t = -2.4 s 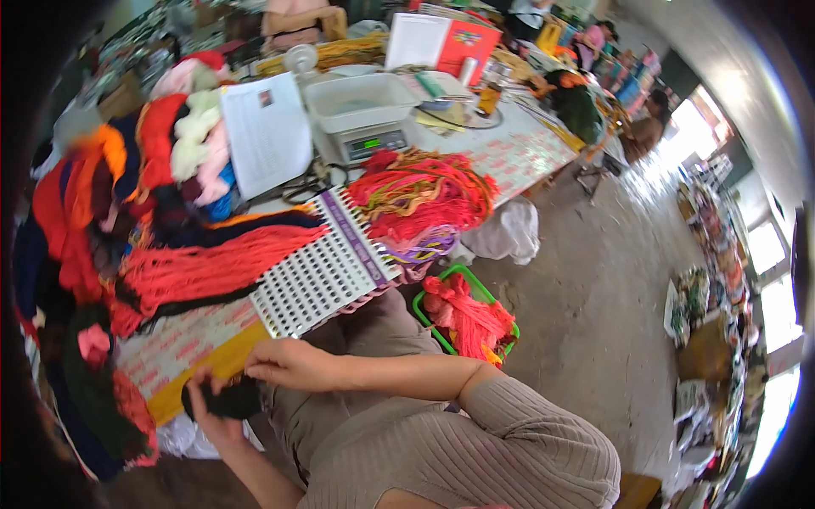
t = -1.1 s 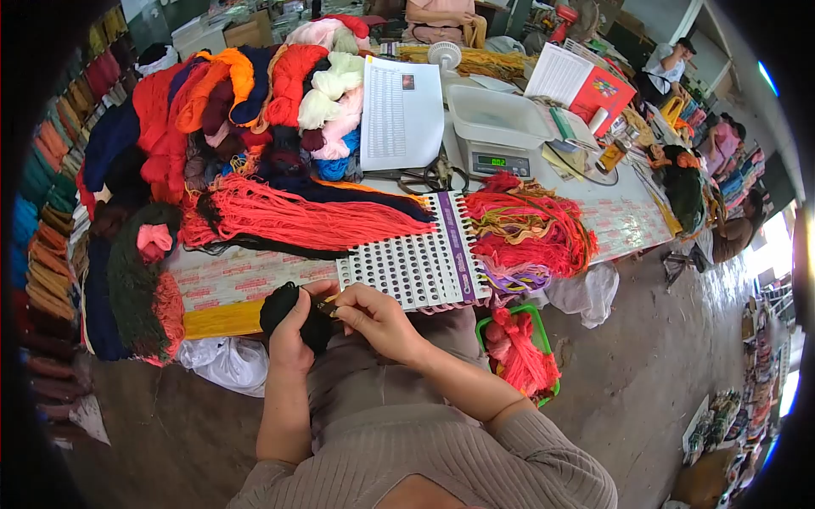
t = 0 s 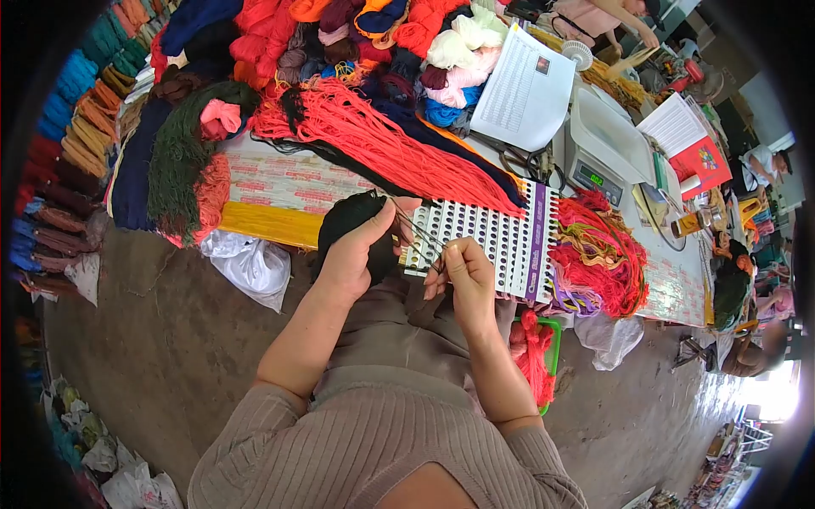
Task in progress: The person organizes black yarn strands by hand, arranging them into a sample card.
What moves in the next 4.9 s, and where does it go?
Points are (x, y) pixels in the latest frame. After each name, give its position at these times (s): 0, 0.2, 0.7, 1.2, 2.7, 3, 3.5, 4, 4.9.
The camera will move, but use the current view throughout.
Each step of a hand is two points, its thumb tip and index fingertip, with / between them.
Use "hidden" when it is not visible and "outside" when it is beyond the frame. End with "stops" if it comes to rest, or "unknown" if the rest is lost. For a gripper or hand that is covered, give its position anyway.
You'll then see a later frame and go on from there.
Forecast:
black yarn skein: (354, 232) (351, 231) (358, 236) (358, 236) (364, 241) (363, 240) (348, 236) (340, 236) (230, 273)
bunch of black yarn strands: (420, 238) (420, 241) (448, 230) (431, 233) (431, 233) (435, 233) (432, 233) (409, 252) (527, 243)
left hand: (387, 202)/(415, 204) (388, 200)/(415, 203) (392, 206)/(424, 223) (397, 208)/(434, 214) (398, 211)/(437, 217) (390, 207)/(434, 215) (375, 200)/(409, 200) (368, 223)/(387, 228) (257, 216)/(269, 206)
right hand: (454, 246)/(444, 260) (454, 247)/(443, 262) (480, 233)/(469, 242) (424, 243)/(421, 244) (420, 243)/(421, 243) (430, 240)/(425, 244) (444, 241)/(436, 254) (426, 270)/(437, 266) (680, 174)/(674, 168)

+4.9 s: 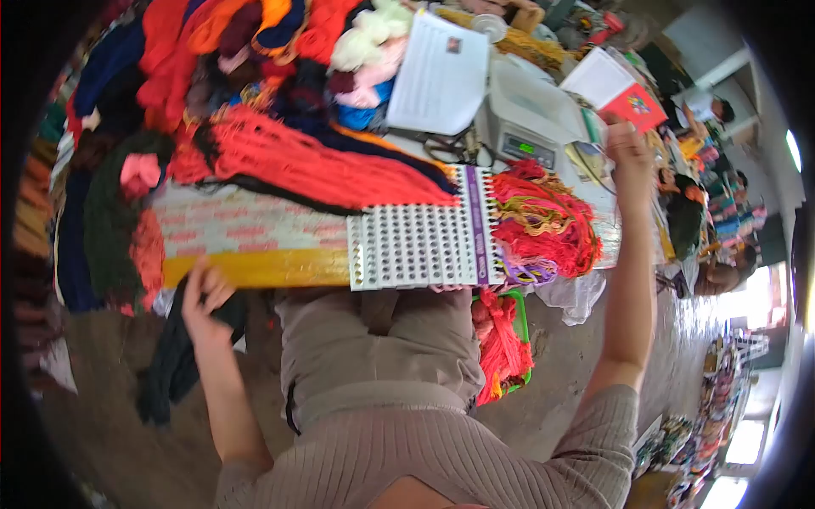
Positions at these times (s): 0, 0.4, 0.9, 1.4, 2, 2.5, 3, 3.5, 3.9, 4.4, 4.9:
black yarn skein: (185, 337) (327, 251) (329, 242) (315, 241) (307, 231) (325, 224) (314, 233) (317, 229) (324, 230) (220, 220) (280, 236)
bunch of black yarn strands: (466, 233) (500, 221) (490, 220) (484, 220) (466, 219) (457, 218) (265, 204) (263, 204) (265, 205) (295, 176) (316, 192)
left hand: (194, 272)/(202, 258) (353, 211)/(366, 212) (377, 213)/(381, 220) (359, 203)/(361, 213) (337, 184)/(351, 178) (345, 185)/(354, 198) (364, 203)/(353, 171) (354, 203)/(351, 186) (366, 208)/(367, 183) (262, 145)/(266, 134) (315, 182)/(324, 188)
right hand: (616, 132)/(608, 127) (394, 210)/(394, 209) (391, 213)/(392, 209) (388, 212)/(393, 203) (389, 211)/(394, 202) (384, 216)/(387, 206) (406, 207)/(411, 204) (378, 221)/(391, 200) (382, 219)/(394, 200) (388, 224)/(399, 204) (389, 224)/(401, 207)

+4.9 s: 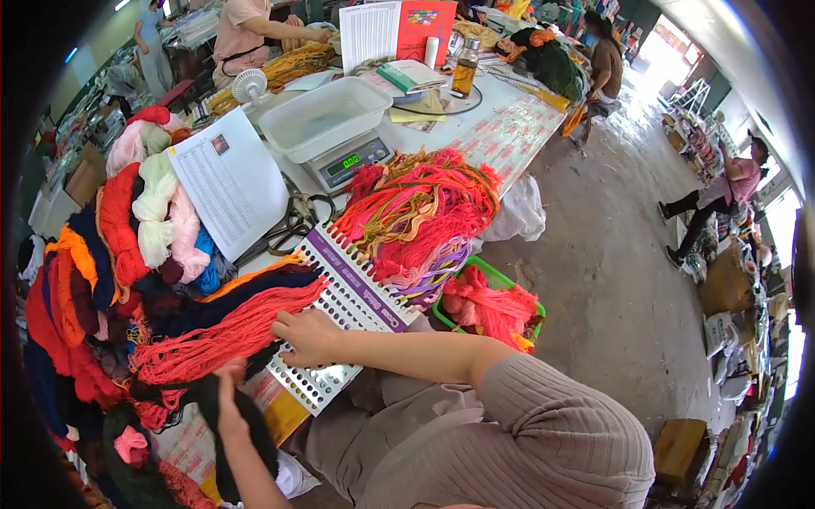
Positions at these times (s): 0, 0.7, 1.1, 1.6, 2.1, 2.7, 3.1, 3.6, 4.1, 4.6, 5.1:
black yarn skein: (236, 426) (226, 432) (235, 433) (245, 439) (232, 458) stops
bunch of black yarn strands: (229, 372) (203, 370) stops
bunch of black yarn strands: hidden hidden hidden hidden (261, 423) (262, 423) (269, 417) (267, 420) (264, 398) (256, 414) (258, 414)
left hand: (218, 372)/(230, 365) (198, 384)/(209, 375) (197, 392)/(207, 383) (241, 410)/(255, 386) (218, 431)/(227, 409) (219, 423)/(233, 406) (216, 418)/(230, 396) (216, 418)/(233, 396) (216, 428)/(247, 413) (224, 423)/(242, 403) (216, 427)/(225, 402)
right hand: (288, 354)/(284, 334) (287, 352)/(284, 332) (275, 339)/(277, 328) (278, 407)/(276, 404) (279, 399)/(285, 408) unknown

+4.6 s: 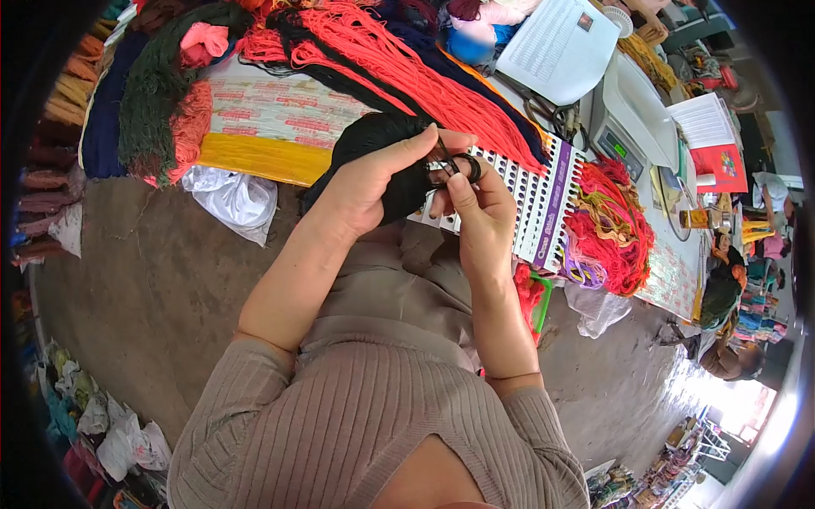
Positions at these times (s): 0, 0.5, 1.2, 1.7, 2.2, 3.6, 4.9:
black yarn skein: (376, 155) (366, 149) (366, 147) (282, 192) (228, 187) (399, 162) (298, 96)
bunch of black yarn strands: (461, 165) (458, 168) (456, 165) (566, 203) hidden (586, 211) (421, 102)
left hand: (430, 127)/(466, 144) (413, 117)/(445, 120) (407, 113)/(442, 113) (191, 148)/(187, 158) (209, 119)/(227, 94) (459, 127)/(460, 150) (358, 49)/(354, 62)
right hand: (455, 175)/(451, 175) (482, 172)/(463, 189) (474, 174)/(460, 194) (726, 230)/(717, 228) (722, 201)/(723, 192) (486, 156)/(492, 152) (491, 160)/(498, 157)

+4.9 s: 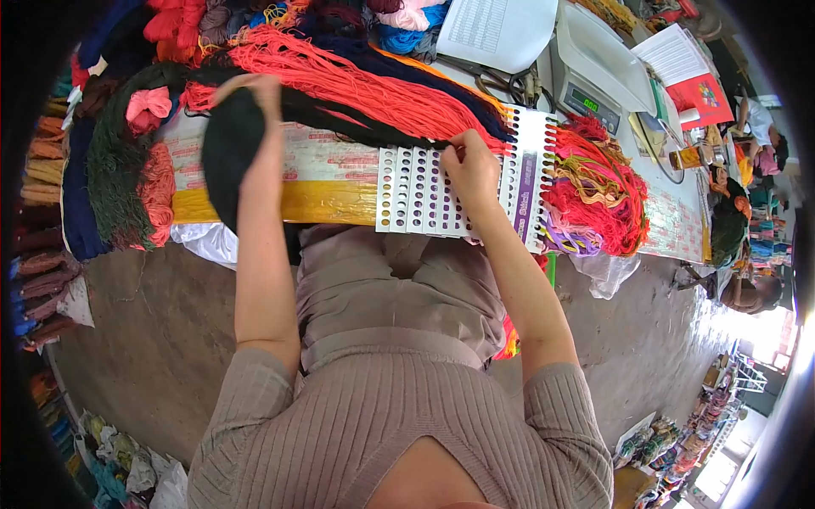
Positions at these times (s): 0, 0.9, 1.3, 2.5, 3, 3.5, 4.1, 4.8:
black yarn skein: (233, 146) (356, 165) (269, 137) (338, 169) (313, 174) stops
bunch of black yarn strands: (350, 117) (312, 102) (345, 99) (283, 100) stops
bunch of black yarn strands: hidden hidden hidden hidden (402, 180) (404, 183) (403, 189) (384, 218)
left hand: (275, 82)/(278, 94) (408, 145)/(416, 121) (293, 72)/(295, 58) (382, 130)/(420, 137) (352, 131)/(395, 137) (346, 129)/(388, 143) (341, 128)/(382, 144) (346, 130)/(387, 170)
right hand: (447, 151)/(454, 146) (430, 157)/(447, 142) (425, 160)/(421, 148) (410, 175)/(410, 175) (443, 181)/(430, 191) (449, 177)/(434, 193) (448, 182)/(433, 196) (401, 240)/(397, 261)

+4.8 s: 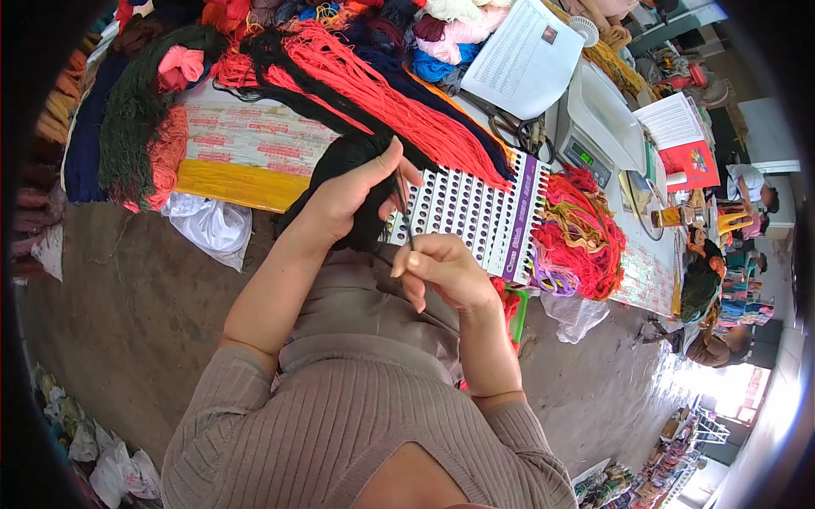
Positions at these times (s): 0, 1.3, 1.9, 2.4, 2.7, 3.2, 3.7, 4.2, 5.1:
black yarn skein: (349, 172) (348, 175) (350, 177) (358, 187) (354, 177) (275, 205) (204, 194) (397, 200) (395, 195)
bunch of black yarn strands: (406, 223) (440, 193) (435, 224) (434, 194) (437, 198) (508, 230) (632, 275) (555, 240) (562, 245)
left hand: (391, 137)/(416, 181) (396, 150)/(425, 159) (398, 148)/(426, 180) (419, 174)/(448, 188) (408, 159)/(436, 176) (197, 131)/(199, 129) (176, 125)/(196, 102) (460, 172)/(460, 183) (460, 174)/(459, 183)
right hand: (418, 244)/(408, 264) (462, 203)/(445, 211) (450, 224)/(433, 243) (420, 202)/(414, 201) (436, 207)/(423, 212) (658, 244)/(655, 242) (692, 238)/(695, 228) (469, 179)/(469, 179) (470, 174)/(465, 179)

